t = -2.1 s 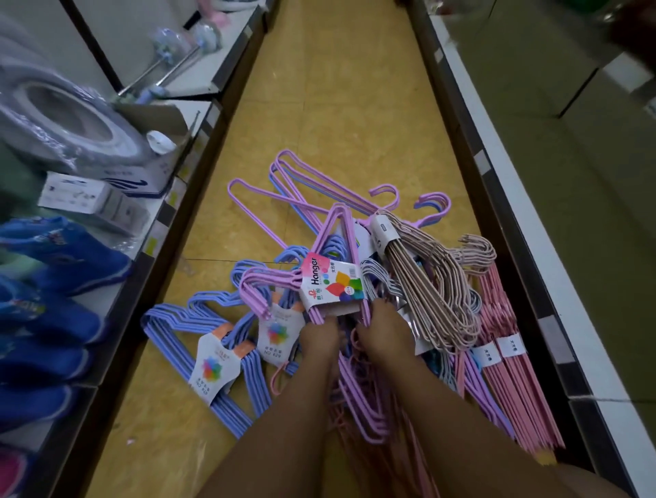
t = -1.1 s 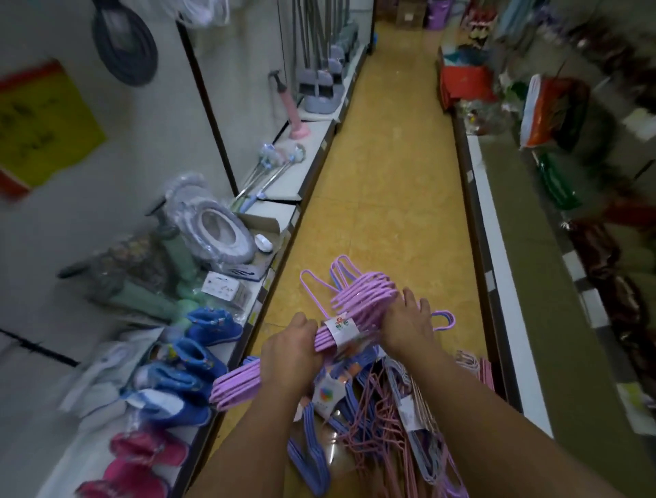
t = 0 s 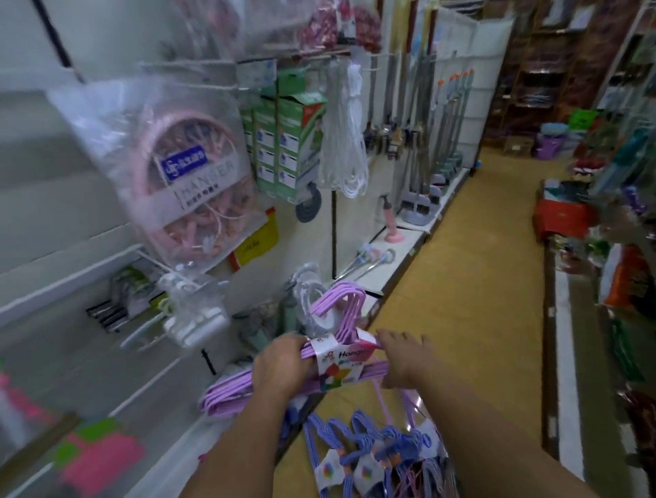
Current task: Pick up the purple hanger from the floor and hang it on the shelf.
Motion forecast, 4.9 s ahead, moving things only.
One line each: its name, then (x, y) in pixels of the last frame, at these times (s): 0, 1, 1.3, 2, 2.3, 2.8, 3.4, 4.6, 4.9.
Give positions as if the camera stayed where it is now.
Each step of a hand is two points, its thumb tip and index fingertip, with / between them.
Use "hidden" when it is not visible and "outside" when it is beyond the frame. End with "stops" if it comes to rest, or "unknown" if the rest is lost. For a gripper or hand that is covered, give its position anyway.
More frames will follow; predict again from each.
purple hanger bundle with label: (339, 359) outside hidden hidden hidden hidden hidden hidden hidden
left hand: (312, 351)/(308, 344) outside unknown
right hand: (382, 380)/(380, 327) outside outside unknown

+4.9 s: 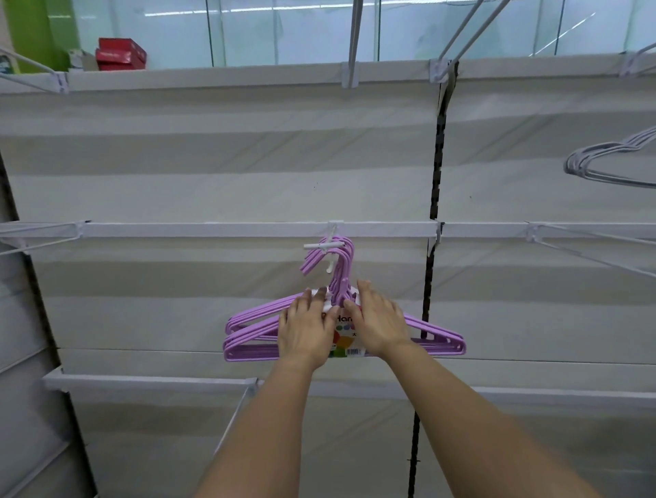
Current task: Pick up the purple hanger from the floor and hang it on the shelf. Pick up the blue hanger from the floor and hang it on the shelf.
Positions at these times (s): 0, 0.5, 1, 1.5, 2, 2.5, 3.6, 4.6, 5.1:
left hand: (334, 303)/(322, 284) (332, 299)/(321, 283) (331, 325)/(320, 295) (498, 461)/(477, 428) outside unknown
right hand: (344, 296)/(357, 276) (346, 295)/(358, 293) (396, 346)/(417, 323) outside unknown

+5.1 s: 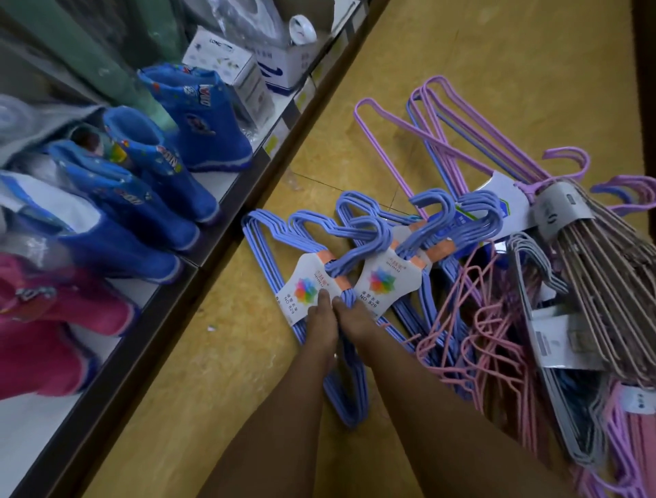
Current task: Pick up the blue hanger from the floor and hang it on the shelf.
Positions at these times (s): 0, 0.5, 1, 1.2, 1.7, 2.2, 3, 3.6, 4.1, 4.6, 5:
blue hanger bundle with label: (308, 290) (284, 278) (311, 289) (329, 297) hidden hidden hidden hidden hidden hidden hidden
left hand: (325, 290)/(335, 301) (265, 291)/(268, 301) (272, 264)/(243, 212) (275, 263)/(254, 199) unknown
right hand: (326, 295)/(340, 301) (288, 301)/(295, 305) (354, 271)/(356, 262) (405, 259)/(394, 254) unknown

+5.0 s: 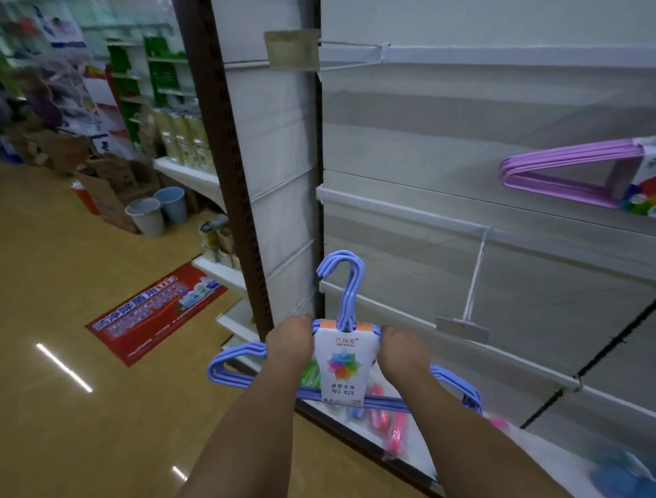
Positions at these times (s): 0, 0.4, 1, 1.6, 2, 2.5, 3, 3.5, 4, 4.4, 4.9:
blue hanger bundle with label: (344, 366) (353, 323) (360, 224) (371, 173) (358, 171) (354, 177) (358, 176) (368, 172) (373, 167) stops
left hand: (304, 328)/(311, 324) (316, 283)/(319, 281) (318, 183)/(323, 181) (324, 101)/(328, 107) (330, 86)/(332, 96) (330, 110)/(334, 125) (343, 125)/(348, 120) (352, 121)/(358, 127) (361, 123)/(357, 132) (365, 122)/(365, 127) (353, 133)/(353, 126)
right hand: (390, 345)/(385, 338) (397, 303)/(393, 299) (403, 194)/(401, 194) (404, 143)/(404, 141) (386, 149)/(381, 146) (382, 152)/(376, 153) (349, 128)/(369, 133) (363, 127)/(380, 138) (376, 127)/(385, 138) (375, 130)/(384, 138) (380, 142)/(402, 136)

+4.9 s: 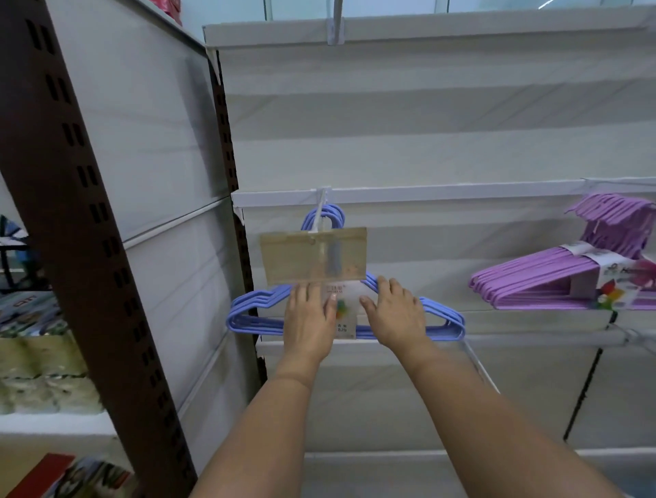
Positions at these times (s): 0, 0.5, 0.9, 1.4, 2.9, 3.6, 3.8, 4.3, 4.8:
blue hanger bundle with label: (343, 308) (320, 302) (320, 302) hidden hidden hidden hidden hidden hidden
left hand: (331, 292)/(320, 279) (424, 356)/(409, 340) outside/(642, 479) outside unknown
right hand: (363, 293)/(378, 278) (477, 386)/(490, 384) outside unknown

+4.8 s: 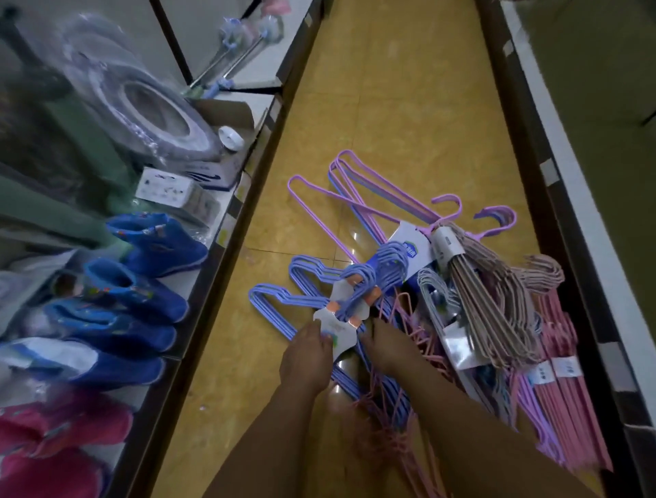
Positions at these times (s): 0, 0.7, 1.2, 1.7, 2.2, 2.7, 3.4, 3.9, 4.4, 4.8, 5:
blue hanger bundle with label: (336, 330) (334, 335) (329, 339) (313, 303) (315, 283) (341, 292) hidden hidden hidden hidden hidden
left hand: (329, 331)/(322, 323) (323, 327)/(308, 306) (313, 322)/(317, 323) (290, 282)/(281, 256) (279, 249)/(288, 222) (284, 271)/(294, 271) unknown
right hand: (356, 330)/(366, 330) (345, 343)/(360, 322) (340, 335)/(354, 320) (326, 303)/(327, 298) (345, 280)/(344, 280) (384, 274)/(388, 243) unknown

